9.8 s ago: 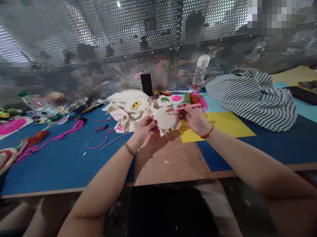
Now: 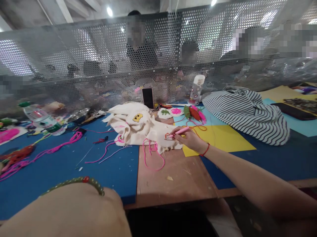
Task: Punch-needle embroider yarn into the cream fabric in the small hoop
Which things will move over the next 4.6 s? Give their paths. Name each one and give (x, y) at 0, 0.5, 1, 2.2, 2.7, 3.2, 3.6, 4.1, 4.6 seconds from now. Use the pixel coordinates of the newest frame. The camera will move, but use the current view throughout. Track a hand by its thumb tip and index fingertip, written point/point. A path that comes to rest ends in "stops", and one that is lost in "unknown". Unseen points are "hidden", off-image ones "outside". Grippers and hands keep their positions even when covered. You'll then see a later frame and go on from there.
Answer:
small hoop with cream fabric: (166, 137) (166, 137) (166, 137) (173, 133) (176, 130) (178, 128) (175, 132) (173, 131) (171, 132)
pink punch needle with orange yarn: (181, 131) (185, 127) (190, 126) (190, 127) (197, 124) (197, 123) (195, 126) (194, 127) (191, 127)
right hand: (172, 135)/(171, 137) (174, 129)/(174, 130) (181, 123)/(179, 123) (180, 127)/(185, 124) (184, 123)/(189, 121) (186, 122)/(190, 119) (182, 125)/(187, 123) (181, 127)/(186, 125) (181, 122)/(183, 129)

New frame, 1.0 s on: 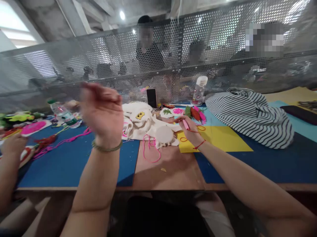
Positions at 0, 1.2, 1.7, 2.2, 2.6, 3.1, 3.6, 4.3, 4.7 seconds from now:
small hoop with cream fabric: (164, 134) (170, 130) (173, 128) (175, 126) (172, 129) (170, 128) stops
pink punch needle with orange yarn: (186, 124) (186, 125) (192, 123) (193, 122) (189, 124) (188, 125) (187, 126) (191, 122) (188, 123)
left hand: (105, 90)/(115, 92) (161, 130)/(162, 137) (163, 132)/(162, 137) (165, 145)/(163, 149) (166, 132)/(166, 131) (163, 131)/(158, 130) (163, 131)/(165, 129) (160, 128)/(165, 125) (160, 127)/(166, 125)
right hand: (178, 121)/(176, 121) (176, 124)/(182, 122) (180, 121)/(186, 119) (182, 120)/(188, 118) (177, 123)/(183, 121) (176, 124)/(183, 123) (178, 120)/(180, 127) (197, 112)/(180, 119) (180, 120)/(177, 122)

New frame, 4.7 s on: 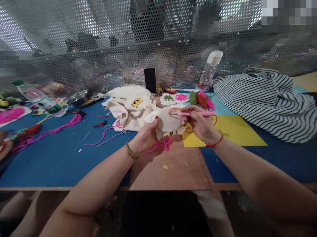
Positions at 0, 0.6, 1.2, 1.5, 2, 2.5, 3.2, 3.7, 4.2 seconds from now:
pink punch needle with orange yarn: (197, 115) (195, 120) (194, 119) (194, 120) (190, 124) (190, 126) (200, 109) (199, 110) (195, 112)
left hand: (160, 118)/(167, 115) (159, 117)/(166, 114) (161, 121)/(165, 118) (162, 121)/(166, 118) (166, 125)/(167, 122) (164, 123)/(164, 124) (157, 116)/(164, 114) stops
right hand: (187, 110)/(182, 113) (187, 118)/(177, 120) (182, 119)/(180, 119) (183, 120)/(180, 120) (178, 127)/(175, 128) (178, 129)/(173, 130) (190, 107)/(189, 105) (190, 108)/(188, 107) (187, 110)/(184, 108)

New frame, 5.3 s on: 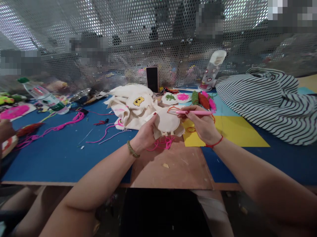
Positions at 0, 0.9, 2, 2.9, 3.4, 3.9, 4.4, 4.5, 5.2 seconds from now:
pink punch needle with orange yarn: (194, 113) (201, 108) (193, 112) stops
right hand: (185, 111)/(183, 111) (191, 106)/(188, 104) (187, 111)/(181, 108) stops

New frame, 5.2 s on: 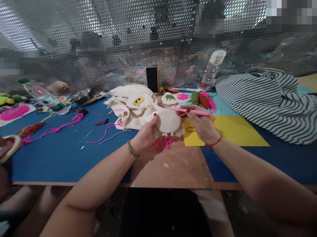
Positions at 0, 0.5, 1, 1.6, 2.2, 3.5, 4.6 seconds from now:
small hoop with cream fabric: (168, 121) (167, 120) (164, 116) (164, 119) (164, 123) stops
pink punch needle with orange yarn: (192, 111) (193, 112) (194, 111) (192, 110) (193, 108) (212, 91) (238, 89)
loose pink yarn strand: (165, 143) (165, 143) (165, 143) (165, 143) (164, 142) (151, 101) (189, 151)
right hand: (187, 110)/(181, 109) (186, 109)/(181, 112) (189, 108)/(183, 109) (185, 108)/(183, 109) (188, 107)/(185, 107) (211, 97)/(218, 96) (229, 84)/(238, 87)

